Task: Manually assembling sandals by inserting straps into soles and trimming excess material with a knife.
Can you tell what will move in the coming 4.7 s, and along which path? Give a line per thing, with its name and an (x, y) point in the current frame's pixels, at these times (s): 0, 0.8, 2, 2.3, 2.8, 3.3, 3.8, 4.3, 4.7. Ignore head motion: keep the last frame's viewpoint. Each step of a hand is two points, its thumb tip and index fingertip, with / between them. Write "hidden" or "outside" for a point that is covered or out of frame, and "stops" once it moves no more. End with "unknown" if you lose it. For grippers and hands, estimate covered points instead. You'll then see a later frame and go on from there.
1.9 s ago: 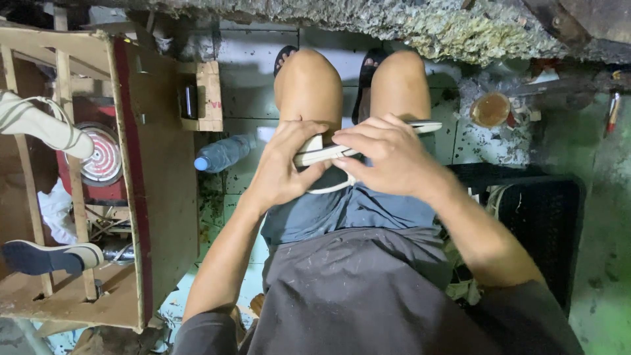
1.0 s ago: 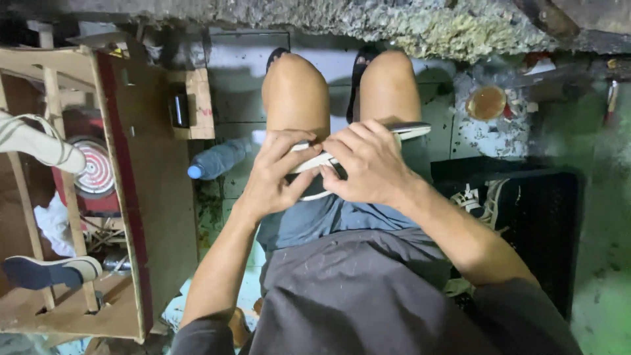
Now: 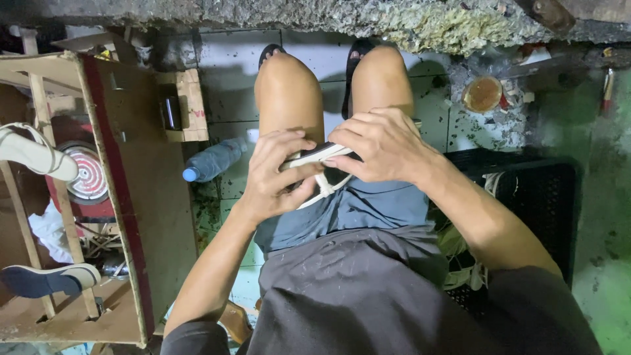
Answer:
cream strappy sandal with black sole: (330, 158) (338, 157) (343, 147) (340, 147) (348, 145) (354, 143) (359, 145) stops
left hand: (317, 171)/(321, 166) (324, 167)/(322, 149) (348, 150)/(342, 137) (346, 149)/(342, 138) (349, 149)/(348, 132) (377, 138)/(379, 127) (370, 153)/(374, 128) (382, 144)/(387, 133) (390, 153)/(387, 134)
right hand: (328, 161)/(332, 142) (345, 162)/(345, 136) (360, 144)/(345, 131) (353, 145)/(353, 134) (365, 147)/(366, 127) (381, 135)/(380, 126) (384, 142)/(383, 130) (389, 139)/(384, 135) (400, 142)/(392, 136)

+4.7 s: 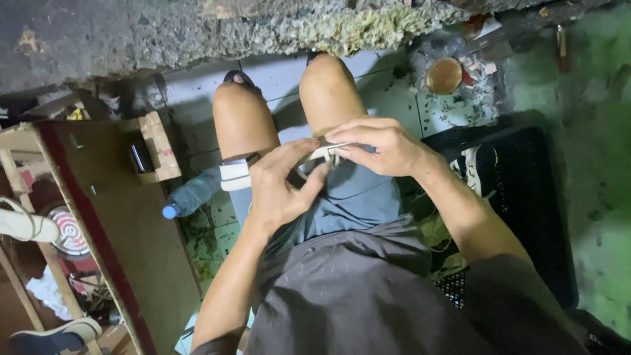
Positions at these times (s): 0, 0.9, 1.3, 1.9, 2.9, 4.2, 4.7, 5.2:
cream strappy sandal with black sole: (301, 161) (302, 157) (308, 158) (288, 175) (259, 183) (222, 177) (264, 171) (268, 165)
left hand: (329, 161)/(322, 144) (325, 149)/(326, 138) (334, 153)/(334, 145) (315, 169)/(303, 158) (261, 189)/(245, 179) (189, 195)/(165, 186) (227, 181)/(207, 169) (235, 182)/(224, 168)
right hand: (336, 148)/(327, 145) (328, 146)/(327, 138) (336, 151)/(339, 139) (300, 178)/(298, 170) (240, 214)/(239, 199) (161, 207)/(162, 202) (244, 179)/(237, 158) (240, 173)/(232, 165)

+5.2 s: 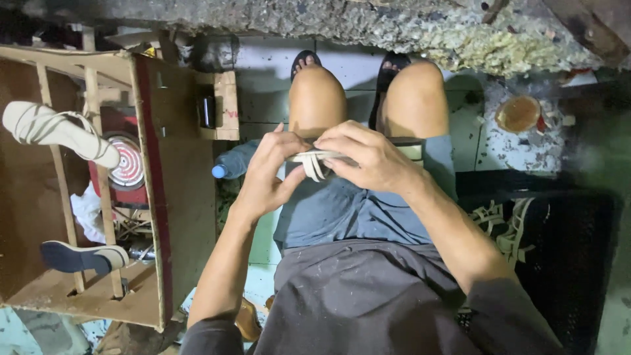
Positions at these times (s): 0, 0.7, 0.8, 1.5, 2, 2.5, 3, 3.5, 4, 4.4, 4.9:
cream strappy sandal with black sole: (350, 158) (350, 157) (352, 158) (351, 160) (345, 164) (355, 167) (359, 156) (362, 161) (368, 159) (366, 159) (363, 167)
left hand: (310, 165)/(307, 148) (324, 161)/(309, 144) (320, 160)/(312, 145) (306, 167)/(306, 152) (304, 169)/(292, 148) (304, 168)/(292, 156) (337, 177)/(317, 148) (332, 172)/(336, 144) (371, 169)/(347, 146) (376, 163)/(346, 150) (390, 175)/(372, 154)
right hand: (322, 158)/(318, 148) (326, 149)/(320, 148) (326, 148)/(320, 148) (313, 162)/(308, 154) (308, 168)/(304, 163) (277, 175)/(293, 173) (331, 160)/(333, 139) (349, 168)/(365, 141) (376, 166)/(379, 150) (379, 163)/(381, 150) (393, 174)/(391, 153)

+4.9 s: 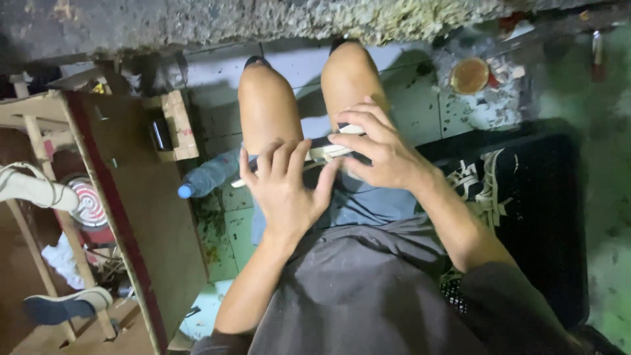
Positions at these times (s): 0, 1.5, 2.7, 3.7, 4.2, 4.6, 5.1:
cream strappy sandal with black sole: (304, 158) (308, 157) (334, 172) (303, 208) (320, 202) (289, 210) (253, 217)
left hand: (329, 160)/(307, 144) (326, 154)/(307, 144) (341, 184)/(284, 106) (310, 209)/(228, 160) (331, 208)/(257, 158) (296, 216)/(219, 170) (268, 228)/(197, 184)
right hand: (338, 159)/(329, 139) (337, 148)/(333, 127) (321, 191)/(316, 175) (276, 251)/(266, 215) (307, 242)/(293, 218) (275, 248)/(258, 229) (226, 259)/(205, 209)

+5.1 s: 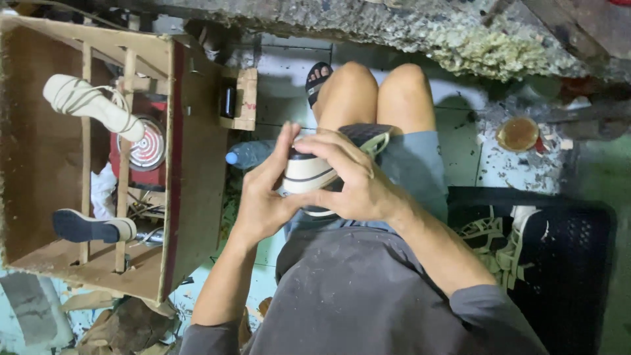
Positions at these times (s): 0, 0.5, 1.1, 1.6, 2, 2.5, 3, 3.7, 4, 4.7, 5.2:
cream strappy sandal with black sole: (325, 168) (353, 154) (361, 153) (353, 150) (336, 152) (331, 162) (372, 155) (380, 160) (376, 166) (384, 165) (382, 168)
cobbler's hammer with wooden handle: (555, 24) (555, 24) (555, 24) (555, 24) (555, 24) (555, 24) (503, 92) (433, 184) (432, 180) (442, 103) (459, 70)
left hand: (326, 188)/(289, 125) (301, 137)/(302, 112) (284, 96)/(320, 119) (323, 155)/(322, 127) (316, 151)/(315, 122) (266, 114)/(303, 99) (350, 69)/(377, 92) (379, 80)/(396, 106) (378, 87)/(393, 108) (384, 86)/(400, 110) (378, 90)/(396, 115)
right hand: (294, 194)/(296, 142) (377, 136)/(385, 140) (329, 161)/(331, 139) (331, 154)/(327, 140) (347, 153)/(342, 138) (372, 155)/(359, 159) unknown

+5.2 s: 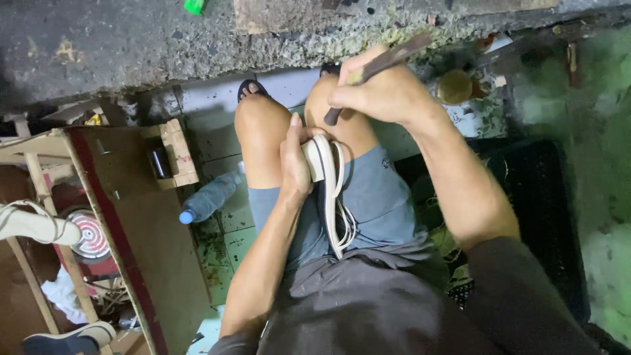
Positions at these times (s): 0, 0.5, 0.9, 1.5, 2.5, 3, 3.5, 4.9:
cream strappy sandal with black sole: (331, 192) (308, 139) (310, 140) (316, 146) (325, 156) (318, 149) (320, 151) (326, 163)
cobbler's hammer with wooden handle: (373, 74) (395, 119) (371, 114) (364, 98) (345, 83) (396, 186) (383, 184) (465, 12)
left hand: (301, 118)/(327, 134) (288, 74)/(323, 97) (281, 93)/(322, 109) (284, 116)/(324, 125) (292, 136)/(314, 124) (303, 148)/(299, 139) (310, 166)/(304, 144) (274, 178)/(287, 172)
right hand: (321, 119)/(338, 118) (357, 122)/(356, 110) (328, 125)/(327, 116) (326, 122)/(326, 117) (327, 121)/(332, 130) (351, 182)/(351, 172) (342, 184)/(341, 173) (334, 83)/(324, 76)

